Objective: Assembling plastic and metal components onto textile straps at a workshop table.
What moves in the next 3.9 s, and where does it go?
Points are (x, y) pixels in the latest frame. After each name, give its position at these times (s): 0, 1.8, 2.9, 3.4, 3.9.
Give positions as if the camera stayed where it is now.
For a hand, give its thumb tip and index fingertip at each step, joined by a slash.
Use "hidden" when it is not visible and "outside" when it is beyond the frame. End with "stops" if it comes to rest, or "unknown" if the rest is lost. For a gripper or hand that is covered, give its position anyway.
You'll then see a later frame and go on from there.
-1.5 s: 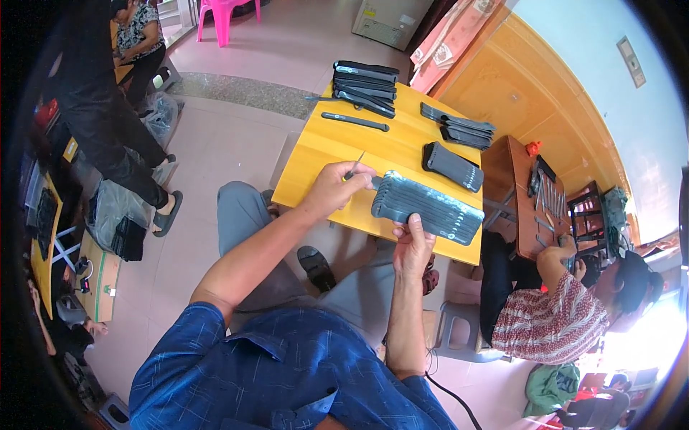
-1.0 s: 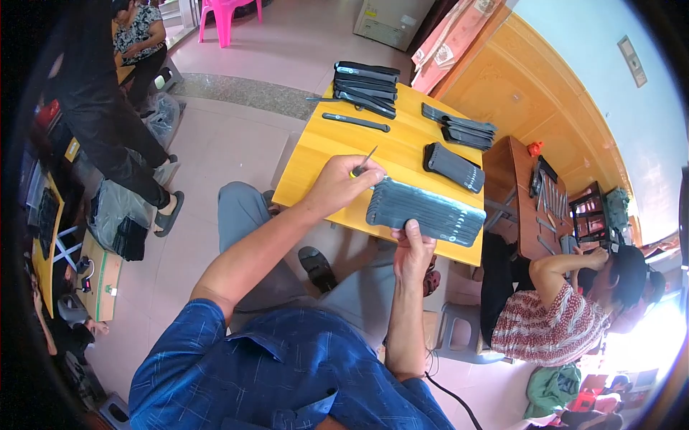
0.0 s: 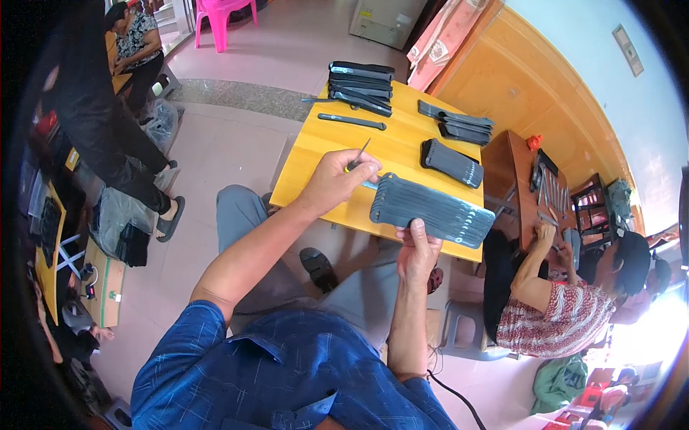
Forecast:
yellow-handled awl: (355, 160) hidden (318, 201) stops

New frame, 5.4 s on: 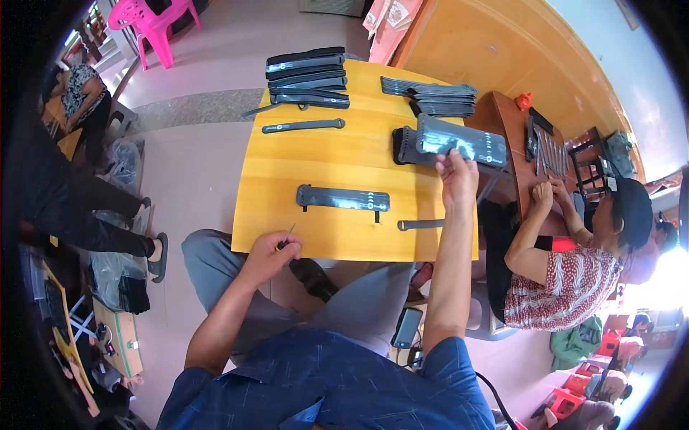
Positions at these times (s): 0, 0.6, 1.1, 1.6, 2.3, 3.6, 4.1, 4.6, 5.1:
yellow-handled awl: (283, 242) (283, 245) (303, 241) (326, 195) (363, 136) (324, 133) (335, 133) (384, 142) (387, 136)
wide sheet of joined grey-black straps: (461, 143) (407, 195) (367, 210) (390, 193) (424, 122) (382, 120) (393, 119) (426, 145) (419, 150)
left hand: (296, 247)/(299, 247) (301, 250)/(302, 240) (324, 234)/(329, 221) (348, 184)/(340, 194) (382, 115)/(374, 119) (344, 115)/(337, 120) (355, 114)/(351, 119) (404, 131)/(399, 136) (393, 148)/(379, 140)
right hand: (450, 150)/(451, 147) (405, 203)/(406, 198) (376, 222)/(372, 211) (382, 222)/(377, 218) (434, 178)/(449, 146) (418, 176)/(417, 137) (433, 172)/(442, 135) (459, 138)/(466, 127) (413, 149)/(420, 136)

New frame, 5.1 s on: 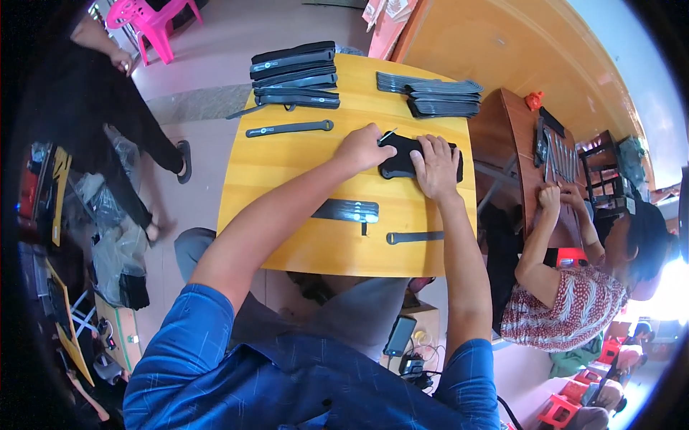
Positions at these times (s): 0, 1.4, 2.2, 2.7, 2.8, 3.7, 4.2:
yellow-handled awl: (382, 139) (236, 239) (273, 163) (279, 161) (276, 163) (270, 169) (270, 169)
single grey strap with logo: (424, 235) (428, 235) (402, 258) (361, 268) (356, 266) (325, 272) (326, 251)
left hand: (390, 151)/(375, 141) (244, 246)/(242, 232) (272, 172)/(273, 164) (269, 172)/(268, 150) (264, 174)/(263, 151) (278, 256)/(280, 258) (273, 244)/(275, 245)
right hand: (412, 152)/(421, 137) (409, 242)/(412, 227) (388, 257)/(394, 251) (349, 270)/(355, 261) (344, 267)/(350, 259) (347, 274)/(351, 271) (377, 255)/(377, 251)

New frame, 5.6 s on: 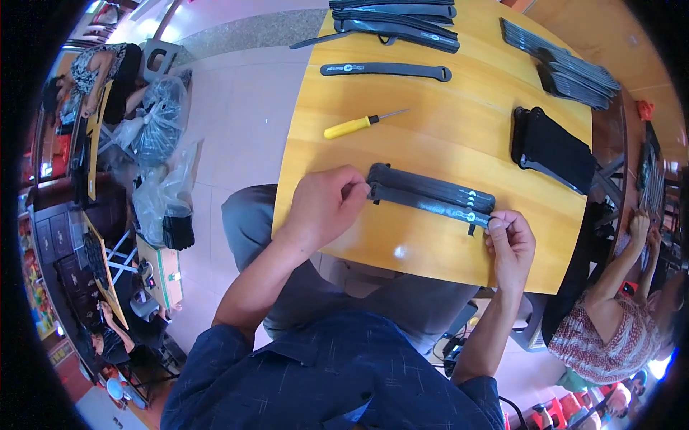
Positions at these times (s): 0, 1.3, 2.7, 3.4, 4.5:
right hand: (494, 219)/(492, 217) (490, 215)/(488, 216) (491, 210)/(490, 214) (487, 206)/(488, 209) (469, 214)/(493, 194)

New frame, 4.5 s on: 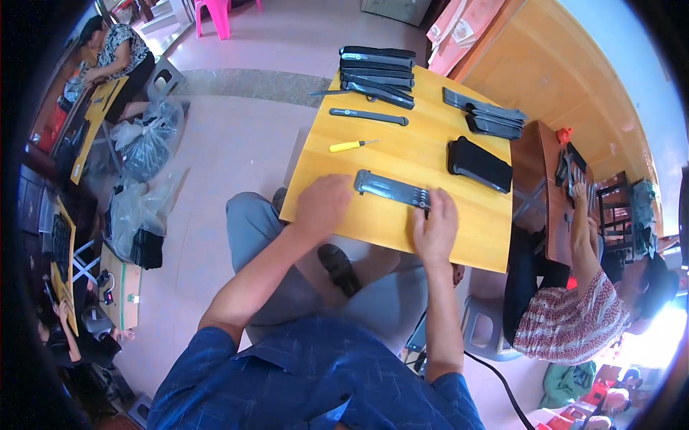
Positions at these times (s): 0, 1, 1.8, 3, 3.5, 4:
left hand: (351, 196)/(351, 184) (358, 238)/(354, 194) (418, 265)/(422, 221) (339, 236)/(330, 196) (368, 225)/(364, 187) (365, 223)/(361, 189)
right hand: (422, 210)/(437, 193) (407, 238)/(429, 208) (410, 238)/(431, 212) (403, 222)/(424, 197) (396, 223)/(417, 199) (396, 224)/(416, 199)

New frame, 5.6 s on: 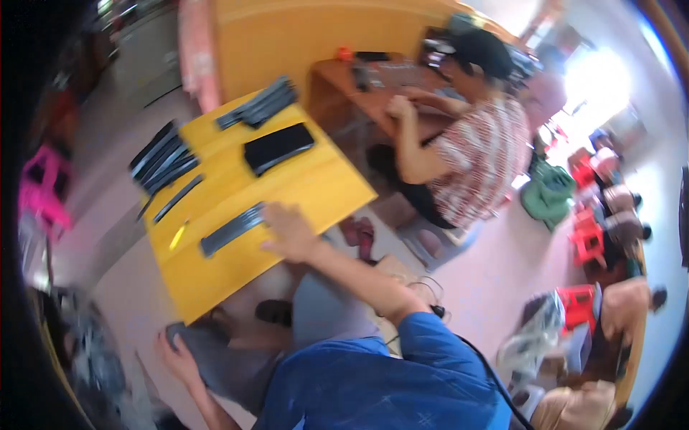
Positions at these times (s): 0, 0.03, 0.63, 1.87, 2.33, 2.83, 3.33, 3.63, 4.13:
yellow-handled awl: (179, 234) (179, 234) (179, 234) (191, 276) hidden hidden hidden hidden hidden
single grey strap with logo: (178, 198) (178, 198) (180, 195) (224, 258) (231, 273) stops
left hand: (174, 337)/(162, 330) (176, 336)/(164, 328) (188, 333)/(172, 324) (199, 280)/(196, 270) (234, 295)/(228, 280) (241, 293)/(235, 281) stops
right hand: (264, 246)/(265, 211) (269, 241)/(271, 206) (202, 190)/(198, 177) (235, 252)/(234, 248) (241, 267)/(238, 263) stops

